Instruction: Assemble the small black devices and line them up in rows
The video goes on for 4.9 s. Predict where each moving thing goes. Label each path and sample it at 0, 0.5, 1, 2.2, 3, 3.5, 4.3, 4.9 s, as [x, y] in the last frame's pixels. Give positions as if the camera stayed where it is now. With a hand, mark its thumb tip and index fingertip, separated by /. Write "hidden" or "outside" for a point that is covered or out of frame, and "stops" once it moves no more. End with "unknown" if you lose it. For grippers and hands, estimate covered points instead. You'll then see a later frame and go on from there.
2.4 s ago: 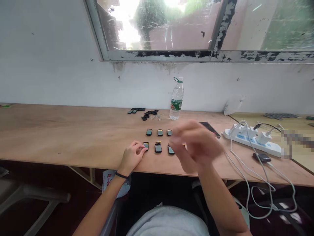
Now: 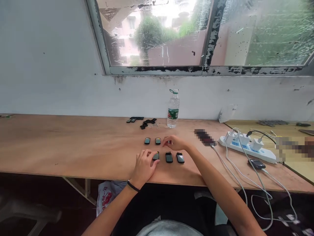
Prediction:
left hand: [158, 160]/[158, 154] [175, 163]/[172, 160] [169, 157]/[170, 156] [171, 159]/[169, 156] [186, 170]/[184, 160] [178, 161]/[178, 160] stops
right hand: [167, 145]/[161, 148] [172, 150]/[167, 152] [173, 143]/[169, 143] [172, 152]/[167, 153] [181, 150]/[178, 151] [182, 154]/[177, 154] [179, 153]/[178, 154] [179, 154]/[181, 157]

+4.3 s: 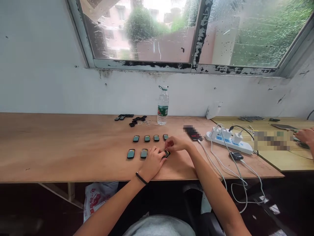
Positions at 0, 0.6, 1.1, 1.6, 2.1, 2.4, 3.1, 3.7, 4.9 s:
left hand: [167, 158]/[166, 157] [167, 158]/[166, 158] [168, 159]/[169, 159] [168, 158]/[171, 155] [147, 138]/[148, 139] [133, 134]/[134, 136] [135, 141]/[136, 139] [135, 143]/[135, 142] [131, 146]/[132, 147]
right hand: [168, 150]/[166, 151] [168, 151]/[170, 153] [168, 151]/[165, 151] [168, 148]/[165, 148] [168, 149]/[163, 148] [167, 148]/[163, 148] [157, 158]/[155, 151] [156, 150]/[155, 148] [138, 144]/[135, 142]

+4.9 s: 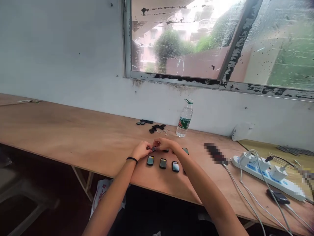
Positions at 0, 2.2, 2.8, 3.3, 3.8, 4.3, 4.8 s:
left hand: [151, 151]/[152, 152] [156, 152]/[158, 148] [159, 154]/[162, 153] [160, 154]/[162, 155] stops
right hand: [158, 151]/[155, 148] [171, 151]/[166, 148] [167, 151]/[164, 150] [166, 154]/[165, 150] [165, 154]/[165, 148] [167, 146]/[165, 145] [167, 146]/[164, 147]

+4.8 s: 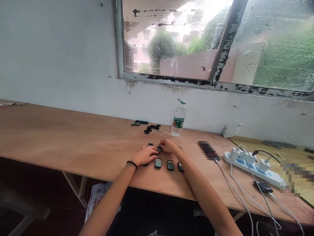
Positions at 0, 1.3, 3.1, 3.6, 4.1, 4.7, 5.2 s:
left hand: [157, 156]/[159, 154] [156, 156]/[159, 154] [155, 154]/[159, 154] [169, 152]/[167, 151] stops

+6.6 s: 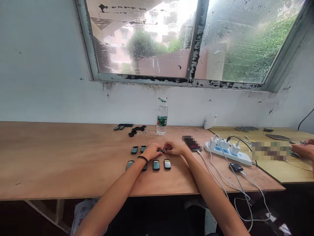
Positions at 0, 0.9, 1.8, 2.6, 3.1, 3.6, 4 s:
left hand: [162, 154]/[163, 151] [163, 153]/[163, 151] [163, 152]/[164, 151] [132, 165]/[132, 166] [125, 170]/[130, 169] [124, 171]/[129, 169] [124, 171]/[128, 171]
right hand: [166, 153]/[166, 150] [165, 145]/[163, 146] [166, 145]/[161, 147] [164, 140]/[161, 141] [137, 161]/[134, 165] [133, 169]/[132, 164] [132, 169]/[131, 163]

